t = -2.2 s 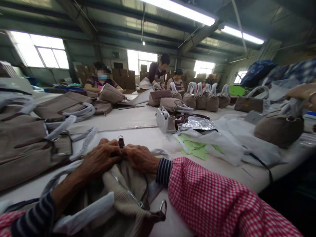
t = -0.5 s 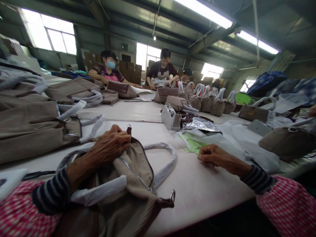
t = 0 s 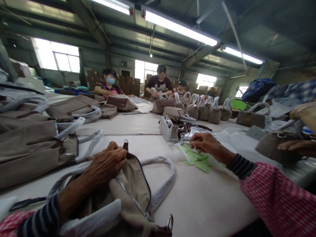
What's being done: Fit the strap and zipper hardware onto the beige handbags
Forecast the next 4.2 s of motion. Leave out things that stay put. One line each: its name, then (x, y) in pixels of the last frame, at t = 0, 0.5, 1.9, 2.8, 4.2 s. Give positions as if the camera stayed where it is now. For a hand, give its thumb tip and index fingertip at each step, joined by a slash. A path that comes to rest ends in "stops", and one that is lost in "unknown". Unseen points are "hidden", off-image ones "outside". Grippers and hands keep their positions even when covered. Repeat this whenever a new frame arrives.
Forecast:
beige handbag with wrapped handles: (118, 201) (123, 179) (123, 216) (127, 216) (122, 216)

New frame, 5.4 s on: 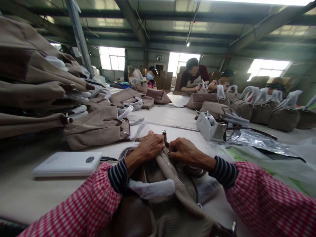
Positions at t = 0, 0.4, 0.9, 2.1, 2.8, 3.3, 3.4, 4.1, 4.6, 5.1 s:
beige handbag with wrapped handles: (165, 194) (165, 194) (165, 193) (164, 192) (165, 191) (164, 187) (164, 187) (166, 190) stops
coiled brown leather strap: (194, 169) (193, 169) (189, 169) (182, 160) hidden hidden hidden (183, 163) (181, 157) (181, 157)
left hand: (162, 145)/(161, 149) (162, 146)/(161, 149) (159, 148)/(164, 148) (157, 139)/(162, 137) (160, 139)/(162, 141) (159, 144)/(163, 145) (159, 145)/(163, 146) unknown
right hand: (173, 155)/(173, 157) (171, 154)/(171, 157) (167, 152)/(169, 156) (165, 146)/(164, 148) (162, 144)/(162, 146) (162, 144)/(167, 147) (162, 144)/(166, 147) (167, 147)/(164, 149) (180, 141)/(180, 144) (178, 131)/(180, 133)

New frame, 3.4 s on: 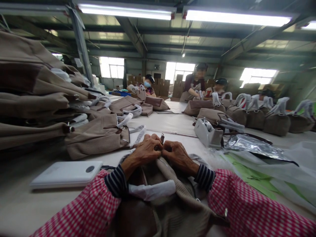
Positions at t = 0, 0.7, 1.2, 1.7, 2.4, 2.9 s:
coiled brown leather strap: hidden (183, 170) (181, 164) stops
right hand: (162, 151)/(166, 154) (167, 155)/(164, 157) (180, 147)/(179, 151) (177, 138)/(179, 140) (184, 142)/(185, 146) (180, 144)/(182, 148)

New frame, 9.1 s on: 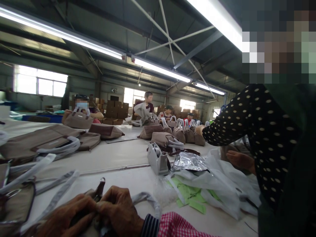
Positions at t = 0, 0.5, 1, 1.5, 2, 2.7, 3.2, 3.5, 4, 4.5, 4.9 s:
beige handbag with wrapped handles: (94, 227) (90, 236) outside outside outside outside outside outside outside stops

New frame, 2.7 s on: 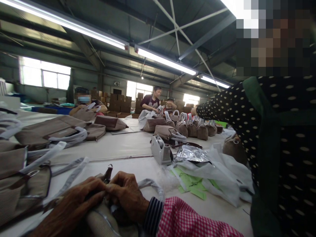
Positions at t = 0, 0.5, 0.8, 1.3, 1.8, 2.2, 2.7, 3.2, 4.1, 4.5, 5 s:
beige handbag with wrapped handles: (102, 223) (103, 227) (104, 229) (104, 231) (104, 233) (104, 232) (105, 232) (109, 236) outside outside outside
right hand: (104, 189)/(110, 190) (104, 189)/(111, 191) (104, 190)/(111, 192) (104, 189)/(112, 192) (104, 191)/(112, 193) (104, 191)/(112, 194) (105, 193)/(112, 194) (104, 192)/(112, 194) (105, 191)/(112, 194) (111, 187)/(116, 192) (112, 185)/(115, 190)

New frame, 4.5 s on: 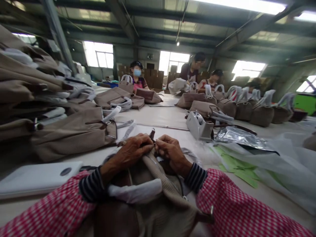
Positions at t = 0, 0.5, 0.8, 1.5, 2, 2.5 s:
beige handbag with wrapped handles: (151, 194) (151, 195) (149, 195) (159, 194) (161, 194) (155, 204)
coiled brown leather strap: (169, 165) (168, 163) (172, 160) (174, 153) (174, 153) (171, 155)
left hand: (153, 145)/(153, 148) (153, 143)/(152, 147) (153, 143)/(152, 148) (165, 157)/(165, 156) (153, 184)/(170, 180) (147, 190)/(169, 184)
right hand: (156, 140)/(159, 145) (157, 139)/(159, 143) (174, 157)/(173, 157) (178, 157)/(177, 160) (174, 161)/(176, 163) (172, 166)/(176, 166)

